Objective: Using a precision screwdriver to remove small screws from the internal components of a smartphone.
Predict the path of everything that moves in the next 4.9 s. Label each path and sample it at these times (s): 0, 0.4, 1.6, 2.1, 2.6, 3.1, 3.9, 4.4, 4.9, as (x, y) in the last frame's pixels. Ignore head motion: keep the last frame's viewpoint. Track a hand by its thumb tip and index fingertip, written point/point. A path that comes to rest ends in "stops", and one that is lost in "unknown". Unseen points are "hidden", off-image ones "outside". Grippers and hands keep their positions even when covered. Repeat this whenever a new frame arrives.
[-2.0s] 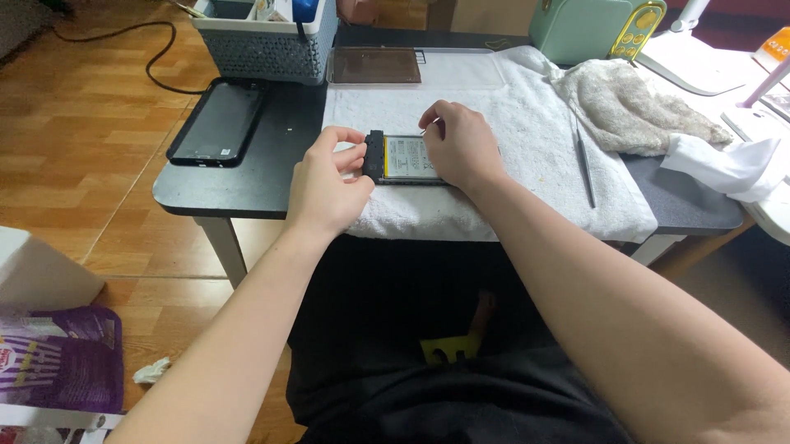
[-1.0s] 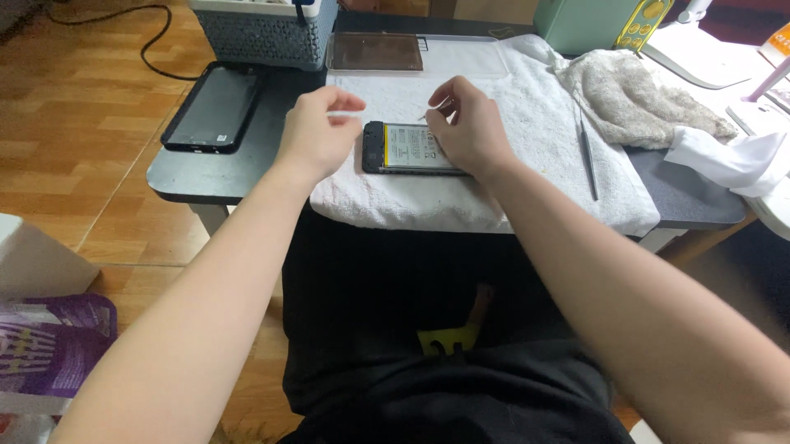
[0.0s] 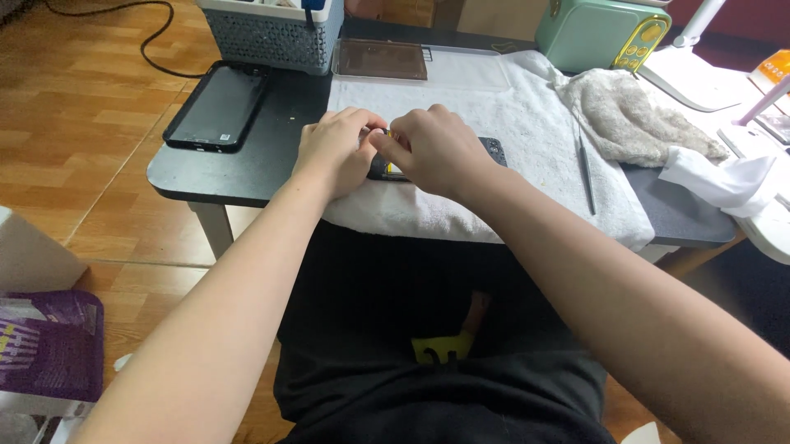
left hand: (378, 133)/(386, 130) (383, 137)/(385, 128) (368, 142)/(374, 143) (372, 139)/(376, 141) (375, 136)/(380, 141) (366, 141)/(387, 132) (376, 136)/(385, 137) (379, 135)/(385, 136) (371, 137)/(375, 146)
right hand: (379, 135)/(408, 166) (391, 144)/(414, 172) (369, 157)/(375, 158) (392, 161)/(373, 138) (378, 155)/(368, 130) (388, 173)/(379, 171) (386, 177)/(384, 176) (382, 175)/(391, 170) (387, 176)/(382, 171)

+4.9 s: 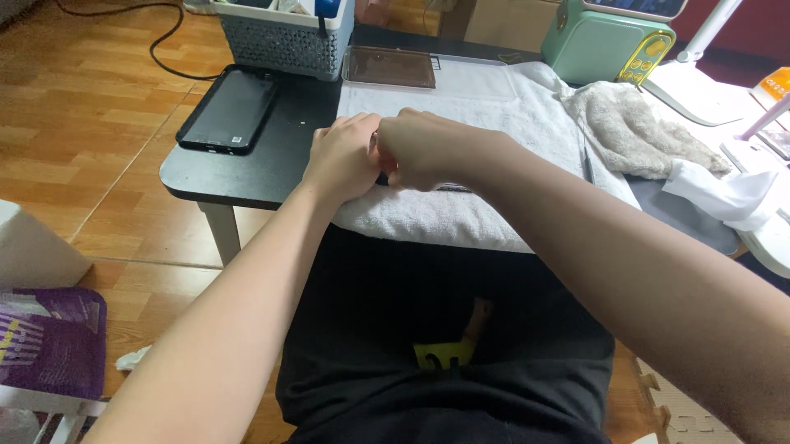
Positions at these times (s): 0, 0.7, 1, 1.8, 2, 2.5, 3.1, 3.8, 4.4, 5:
left hand: (381, 141)/(385, 151) (370, 156)/(389, 148) (375, 155)/(387, 149) (379, 142)/(385, 150) (381, 141)/(386, 150) (387, 139)/(393, 145) (387, 139)/(393, 137) (389, 138)/(398, 135) stops
right hand: (397, 180)/(392, 175) (402, 170)/(397, 170) (400, 169)/(398, 173) (401, 177)/(401, 183) (401, 176)/(400, 183) (401, 173)/(397, 177) (386, 167)/(393, 157) (397, 140)/(397, 161) (392, 139)/(401, 160) (390, 138)/(403, 160)

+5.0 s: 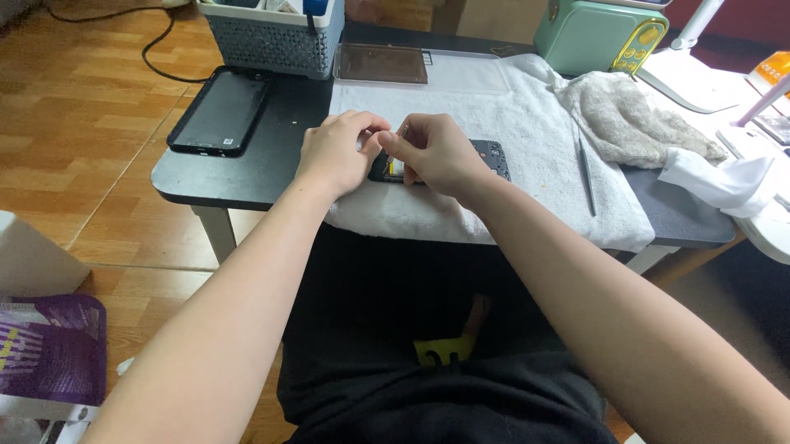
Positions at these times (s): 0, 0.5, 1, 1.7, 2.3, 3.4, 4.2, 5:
small silver precision screwdriver: (401, 136) (404, 133) (404, 136) (413, 125) hidden (418, 123) stops
left hand: (379, 136)/(389, 132) (384, 134)/(390, 123) (393, 131)/(388, 120) (377, 128)/(384, 118) (379, 126)/(385, 117) (383, 126)/(385, 121) (380, 127)/(383, 121) (378, 121)/(380, 116)
right hand: (379, 137)/(392, 158) (378, 136)/(390, 156) (382, 130)/(392, 157) (402, 107)/(398, 143) (409, 112)/(401, 139) (389, 131)/(392, 151) (386, 145)/(392, 145) (384, 146)/(390, 144)

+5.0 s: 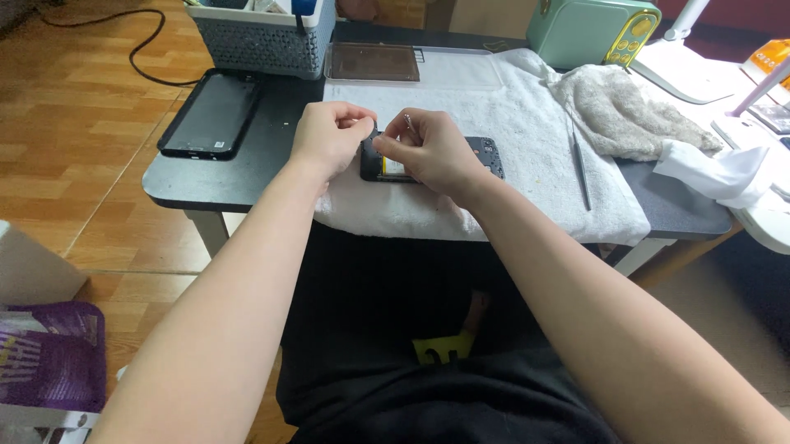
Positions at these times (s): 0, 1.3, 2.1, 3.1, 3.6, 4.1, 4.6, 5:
small silver precision screwdriver: (409, 123) (409, 121) (412, 113) (393, 131) (387, 134) (378, 138) (385, 139) (389, 140)
left hand: (370, 121)/(373, 116) (375, 120)/(379, 117) (374, 119)/(377, 125) (375, 117)/(380, 114) (372, 126)/(376, 122) (374, 127)/(378, 125) (369, 134)/(379, 130) (363, 134)/(373, 133)
right hand: (377, 146)/(383, 144) (383, 135)/(383, 137) (407, 123)/(386, 135) (374, 130)/(377, 159) (364, 138)/(371, 163) (379, 148)/(398, 167) (356, 151)/(379, 168) (378, 160)/(365, 154)

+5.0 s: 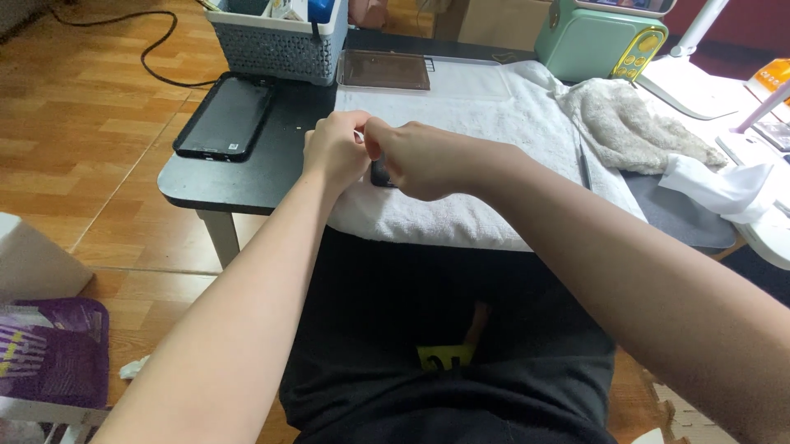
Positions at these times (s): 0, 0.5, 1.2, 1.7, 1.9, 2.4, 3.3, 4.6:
small silver precision screwdriver: (401, 146) (408, 148) (398, 167) (401, 164) (403, 159) (401, 136) stops
left hand: (375, 139)/(385, 138) (381, 129)/(387, 126) (385, 121)/(387, 120) (385, 127)/(383, 126) (386, 126)/(386, 125) (401, 146)/(409, 132) (393, 131)/(401, 131) (389, 132)/(395, 135)
right hand: (390, 165)/(377, 159) (409, 165)/(383, 166) (394, 181)/(388, 181) (398, 174)/(396, 177) (397, 169)/(396, 171) (410, 134)/(409, 141) stops

